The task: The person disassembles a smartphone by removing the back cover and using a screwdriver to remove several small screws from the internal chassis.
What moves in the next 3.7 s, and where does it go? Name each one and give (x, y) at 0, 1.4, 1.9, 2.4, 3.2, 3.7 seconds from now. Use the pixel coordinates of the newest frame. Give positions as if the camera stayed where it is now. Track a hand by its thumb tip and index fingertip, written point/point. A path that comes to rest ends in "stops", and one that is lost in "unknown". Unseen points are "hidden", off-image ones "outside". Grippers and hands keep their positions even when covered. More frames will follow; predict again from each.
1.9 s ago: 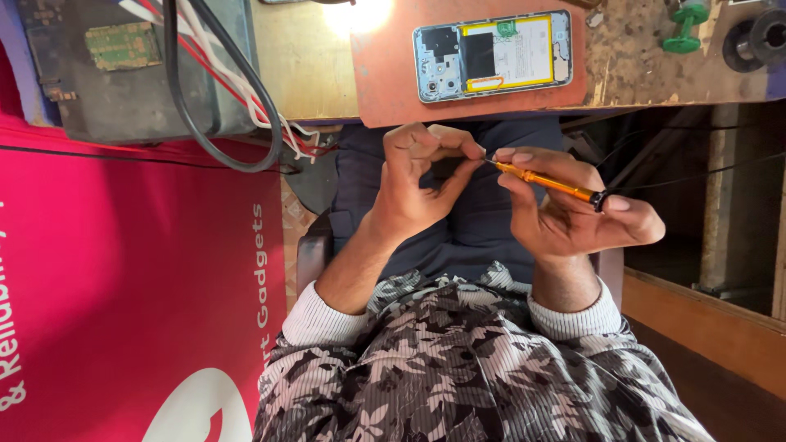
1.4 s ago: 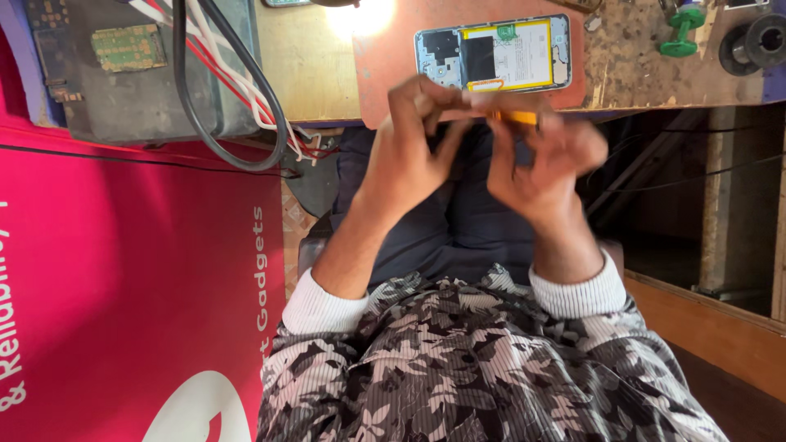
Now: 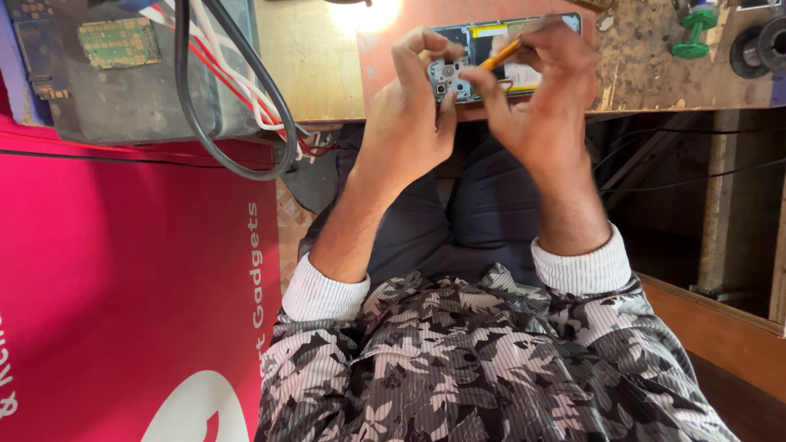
orange precision screwdriver: (501, 55) (495, 49) (721, 155) (686, 167) (576, 183) (502, 96)
left hand: (449, 95)/(430, 40) (448, 18)/outside unknown
right hand: (478, 75)/(530, 38) (476, 67)/(529, 38) (677, 139)/outside (644, 154)/(750, 179) (533, 172)/(626, 195) (493, 101)/(537, 103)

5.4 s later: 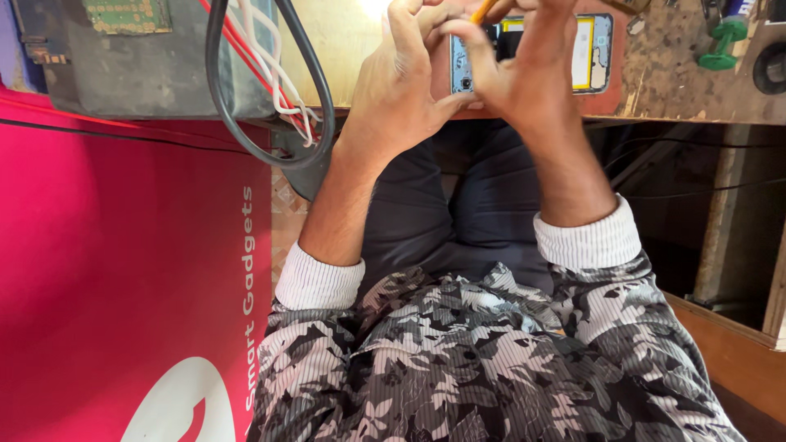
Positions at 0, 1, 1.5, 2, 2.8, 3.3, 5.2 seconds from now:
orange precision screwdriver: hidden (752, 157) (742, 209) (688, 184) (593, 190) (545, 119) (475, 1)

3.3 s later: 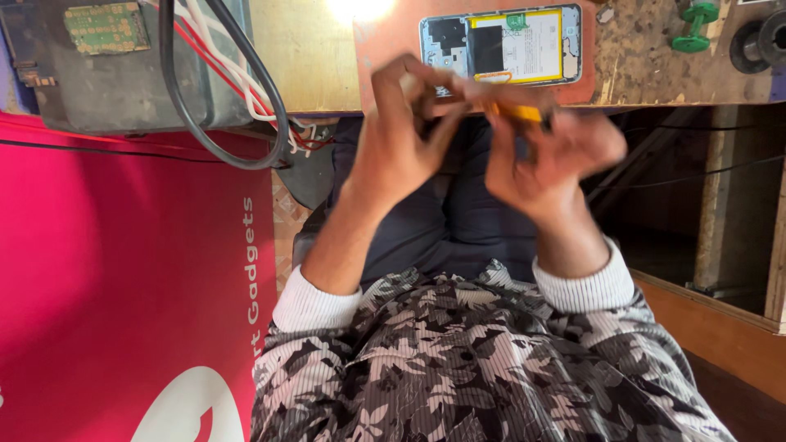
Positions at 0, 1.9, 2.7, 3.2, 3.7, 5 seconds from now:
orange precision screwdriver: (516, 110) outside (629, 35) (717, 174) (676, 169) (534, 213)
left hand: (457, 103)/(421, 68) (454, 85)/outside (460, 33)/outside unknown
right hand: (499, 110)/(549, 118) (428, 4)/outside (568, 29)/(701, 25) (677, 158)/outside (644, 159)/(728, 182) (508, 201)/(570, 222)

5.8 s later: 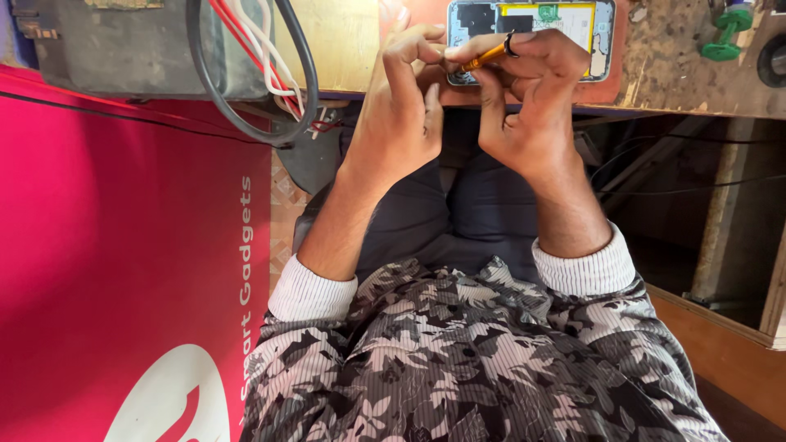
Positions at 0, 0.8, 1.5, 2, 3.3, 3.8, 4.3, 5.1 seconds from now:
orange precision screwdriver: (485, 56) (481, 45) (478, 36) (475, 43) (683, 181) (655, 183) (623, 108) (585, 175)
left hand: (432, 86)/(425, 54) (457, 84)/(420, 8) (464, 78)/(416, 6) (464, 79)/(418, 10) unknown
right hand: (475, 70)/(521, 42) (458, 68)/(519, 15) (452, 67)/(512, 15) (456, 54)/(495, 9) (648, 172)/(743, 198) (628, 178)/(713, 194) (600, 113)/(696, 102) (553, 168)/(656, 182)

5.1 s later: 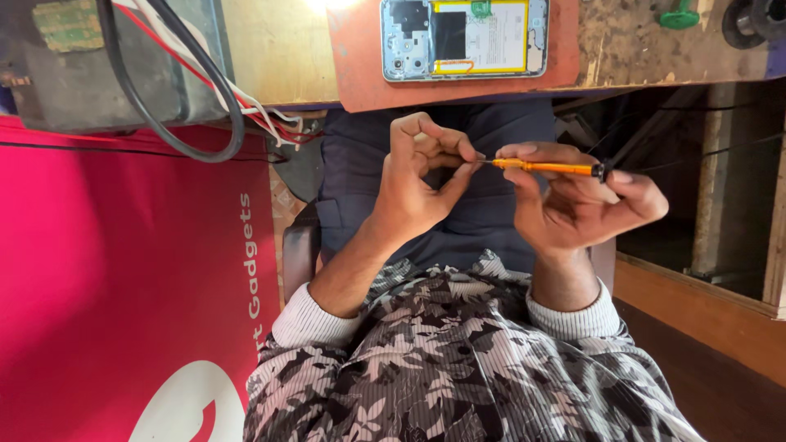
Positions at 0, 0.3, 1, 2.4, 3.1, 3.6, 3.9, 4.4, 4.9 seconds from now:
orange precision screwdriver: (545, 167) (546, 179) (594, 47) (628, 31) (599, 22) (588, 14) (583, 12) (578, 12) (585, 16)
left hand: (470, 162)/(438, 132) (474, 164)/(436, 136) (518, 66)/outside (534, 56)/(532, 45) (523, 55)/(532, 45) (504, 57)/(536, 34) (504, 55)/(530, 34) (524, 107)/(533, 60) (502, 84)/(531, 57)
right hand: (516, 161)/(612, 169) (510, 178)/(594, 190) (574, 56)/(648, 41) (589, 39)/(689, 24) (576, 38)/(648, 13) (569, 28)/outside (560, 24)/outside (548, 27)/outside (554, 36)/outside

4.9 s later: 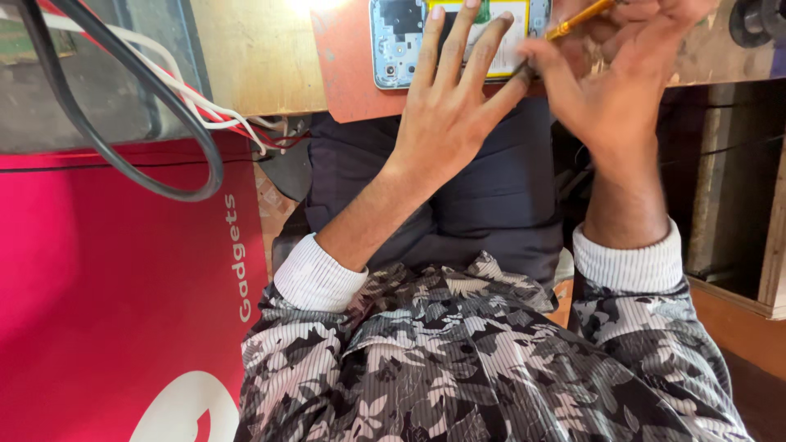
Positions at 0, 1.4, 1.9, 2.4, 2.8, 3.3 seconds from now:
orange precision screwdriver: (580, 17) (673, 87) (697, 150) (648, 168) (562, 212) (531, 212)
right hand: (548, 37)/outside (622, 81)/(763, 94) (646, 151)/outside (608, 151)/(709, 181) (523, 199)/(615, 223) (501, 197)/(576, 225)

